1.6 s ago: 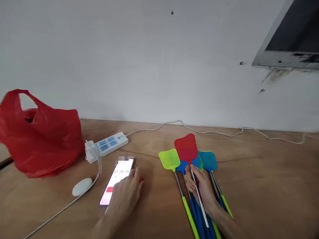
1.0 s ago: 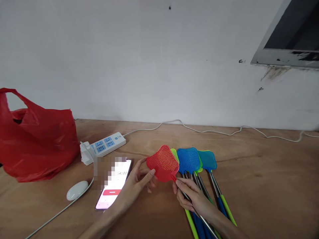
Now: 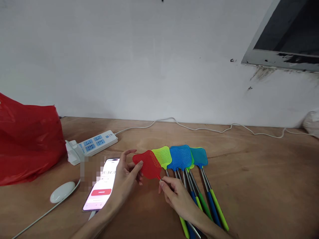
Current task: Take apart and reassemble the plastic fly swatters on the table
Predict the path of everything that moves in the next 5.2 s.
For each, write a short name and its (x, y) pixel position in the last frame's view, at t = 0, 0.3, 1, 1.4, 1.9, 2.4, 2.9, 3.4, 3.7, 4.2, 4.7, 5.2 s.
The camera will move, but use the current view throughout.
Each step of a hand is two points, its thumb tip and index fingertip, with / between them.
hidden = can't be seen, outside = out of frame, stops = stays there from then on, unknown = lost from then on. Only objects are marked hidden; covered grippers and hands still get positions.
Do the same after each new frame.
red fly swatter head: (148, 165) (140, 157) (139, 166) (134, 168) stops
telescopic metal rod: (183, 214) (187, 203) (191, 197) (190, 197) (167, 195) (153, 193) (144, 199) (145, 206) (141, 210) stops
lime green fly swatter head: (163, 156) (163, 156) (163, 156) (163, 156) (163, 156) (163, 156) (163, 156) (163, 156) (161, 157) (169, 145) (179, 148) (180, 148)
lime green handle grip: (184, 227) (184, 227) (184, 227) (184, 227) (184, 227) (184, 227) (184, 227) (184, 227) (179, 217) (180, 212) (169, 218) (159, 216)
telescopic metal rod: (167, 174) (167, 174) (167, 174) (167, 174) (167, 174) (167, 174) (167, 174) (167, 174) (165, 180) (171, 174) (172, 181) (166, 181)
left hand: (144, 159)/(136, 151) (134, 155)/(133, 149) (144, 185)/(150, 173) (127, 188)/(141, 174) (133, 184)/(142, 172) (141, 181)/(148, 175) (141, 196)/(152, 192) (140, 201)/(148, 203) (141, 203)/(149, 205) (142, 190)/(148, 192) (142, 183)/(146, 188) (144, 185)/(148, 190)
right hand: (158, 181)/(161, 194) (172, 168)/(170, 179) (177, 164)/(175, 174) (178, 163)/(176, 172) (165, 175)/(161, 168) (168, 175)/(165, 169) (171, 174)/(167, 177) (169, 183)/(167, 178) (171, 182)/(168, 177) (173, 173)/(172, 167) (177, 164)/(175, 170) (175, 168)/(173, 170)

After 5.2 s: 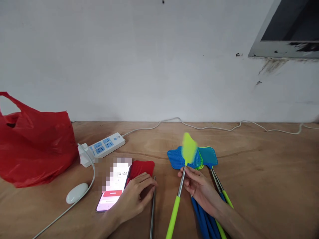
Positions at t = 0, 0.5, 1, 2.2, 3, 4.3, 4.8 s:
lime green fly swatter head: (189, 148) (201, 153) (198, 158) (200, 171) (188, 181) (142, 171) (142, 171)
lime green handle grip: (173, 218) (163, 209) (151, 212) hidden outside outside (155, 231)
telescopic metal rod: (181, 182) (182, 180) (174, 190) (160, 218) hidden (127, 209) (143, 200)
left hand: (154, 186)/(158, 191) (160, 193)/(161, 196) (167, 203)/(160, 206) (166, 204)/(161, 222) (174, 196)/(170, 213) (150, 181)/(148, 197) (149, 168)/(159, 173)
right hand: (185, 169)/(182, 171) (188, 168)/(187, 171) (183, 172)/(179, 174) (179, 186)/(178, 189) unknown

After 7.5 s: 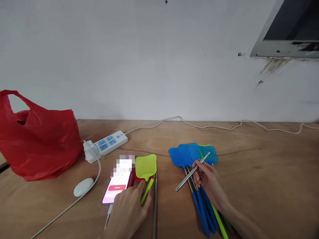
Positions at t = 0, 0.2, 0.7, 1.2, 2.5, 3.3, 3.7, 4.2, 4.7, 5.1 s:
lime green handle grip: (147, 191) (143, 192) (147, 196) hidden (134, 201) stops
telescopic metal rod: (193, 171) (190, 169) (189, 171) (191, 175) (159, 211) stops
blue fly swatter head: (189, 153) (189, 153) (189, 153) (189, 153) (189, 153) (193, 143) (200, 150) (208, 155) (200, 153) (199, 163)
blue handle grip: hidden hidden hidden hidden (208, 214) (199, 207) (179, 198) (166, 192) (164, 196) (156, 205)
telescopic metal rod: hidden hidden hidden hidden hidden (195, 172) (190, 172) (184, 173) (179, 178) (176, 187)
left hand: (144, 191)/(143, 196) (140, 194)/(139, 197) (144, 199)/(148, 190) (139, 190)/(141, 187) (162, 189)/(159, 195) (161, 189)/(157, 198) (165, 188)/(158, 199) (169, 194)/(161, 205) (170, 196)/(163, 204) (173, 197)/(165, 207)
right hand: (196, 161)/(193, 168) (194, 158)/(190, 165) (191, 159)/(188, 167) (194, 159)/(189, 171) (187, 175)/(192, 180) (193, 162)/(196, 172) (193, 162)/(189, 165) (191, 166)/(189, 166) (187, 170)/(184, 167) (185, 177)/(183, 176)

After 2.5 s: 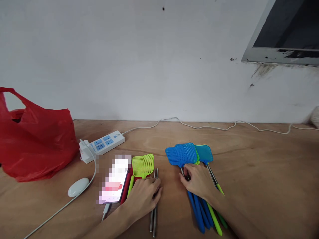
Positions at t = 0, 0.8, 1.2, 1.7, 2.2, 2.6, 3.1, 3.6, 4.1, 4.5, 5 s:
blue fly swatter head: (185, 153) (189, 142) (195, 148) (203, 153) (195, 151) (194, 160) (205, 151) (207, 149) (198, 159) (197, 161) (201, 162)
blue handle grip: (203, 210) (194, 203) (175, 194) (162, 189) (161, 193) (152, 202) (153, 197) (154, 192) (155, 188) (154, 190) (157, 195)
telescopic metal rod: hidden (191, 169) (185, 169) (180, 170) (176, 175) (172, 184) (176, 175) (178, 180) (171, 175) (170, 178) (173, 181)
left hand: (158, 187)/(156, 193) (158, 187)/(153, 196) (161, 185)/(154, 197) (165, 192)/(157, 202) (166, 193)/(159, 201) (169, 193)/(161, 204) (168, 190)/(160, 202) (169, 199)/(162, 208) (162, 188)/(160, 195) (163, 187)/(161, 196) (166, 185)/(155, 200)
right hand: (183, 173)/(187, 178) (188, 160)/(191, 169) (189, 159)/(185, 162) (187, 163)/(185, 163) (183, 167)/(180, 165) (180, 174)/(179, 173) (191, 160)/(190, 162) (194, 159)/(188, 162) (190, 160)/(183, 162) (179, 169)/(174, 172) (180, 172)/(177, 175)

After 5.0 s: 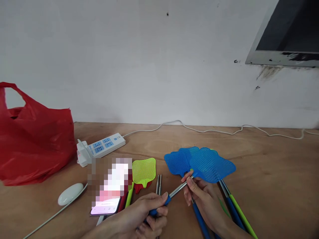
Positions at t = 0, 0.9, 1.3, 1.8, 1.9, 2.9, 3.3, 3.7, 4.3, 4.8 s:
blue fly swatter head: (211, 165) (214, 165) (221, 160) (208, 155) (205, 154) (164, 175) (162, 181) (143, 171) (149, 162) (151, 168)
blue handle grip: (160, 206) (174, 206) (166, 223) (142, 185) (140, 185) (135, 203) (135, 203) (135, 203) (135, 203) hidden
telescopic metal rod: (179, 188) (182, 200) (189, 200) (192, 209) (193, 210) (210, 219) (216, 223) (215, 208) (210, 205) (209, 198)
left hand: (172, 193)/(158, 213) (177, 210)/(171, 215) (176, 206)/(163, 232) (140, 186)/(139, 193) (137, 185)/(135, 188) (150, 167)/(155, 163) (155, 166)/(150, 176) (142, 152)/(139, 163) (153, 178)/(154, 171) (152, 187)/(158, 180)
right hand: (187, 177)/(184, 181) (191, 166)/(203, 187) (200, 159)/(212, 180) (194, 164)/(205, 177) (191, 165)/(197, 176) (182, 192)/(191, 203) (181, 195)/(192, 211) (186, 176)/(192, 191) (190, 169)/(191, 179) (195, 161)/(194, 173)

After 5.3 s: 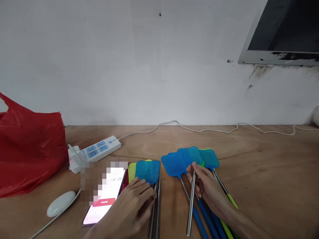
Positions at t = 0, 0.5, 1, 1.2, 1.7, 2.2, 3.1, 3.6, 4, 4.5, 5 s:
telescopic metal rod: (159, 209) (159, 209) (159, 209) (159, 209) (159, 209) (166, 204) (167, 200) (171, 199) (171, 200) (189, 183) (178, 186)
telescopic metal rod: (192, 200) (190, 204) (171, 205) (171, 205) (171, 204) (172, 201) (173, 192) (173, 185) stops
left hand: (151, 201)/(156, 205) (151, 220)/(169, 213) (156, 224)/(169, 207) (158, 221)/(166, 210) (158, 216)/(161, 214) (156, 209)/(161, 212) (153, 203)/(158, 210) (152, 204)/(157, 209) (151, 201)/(157, 207) (153, 202)/(158, 208) (153, 205)/(159, 210)
right hand: (191, 164)/(188, 171) (181, 174)/(181, 172) (181, 189)/(176, 181) (184, 196)/(179, 195) (169, 234)/(179, 224) outside/(170, 212) (167, 231)/(170, 226) (169, 219)/(170, 219) (165, 227)/(168, 225) (190, 176)/(184, 177) (175, 182)/(171, 187)

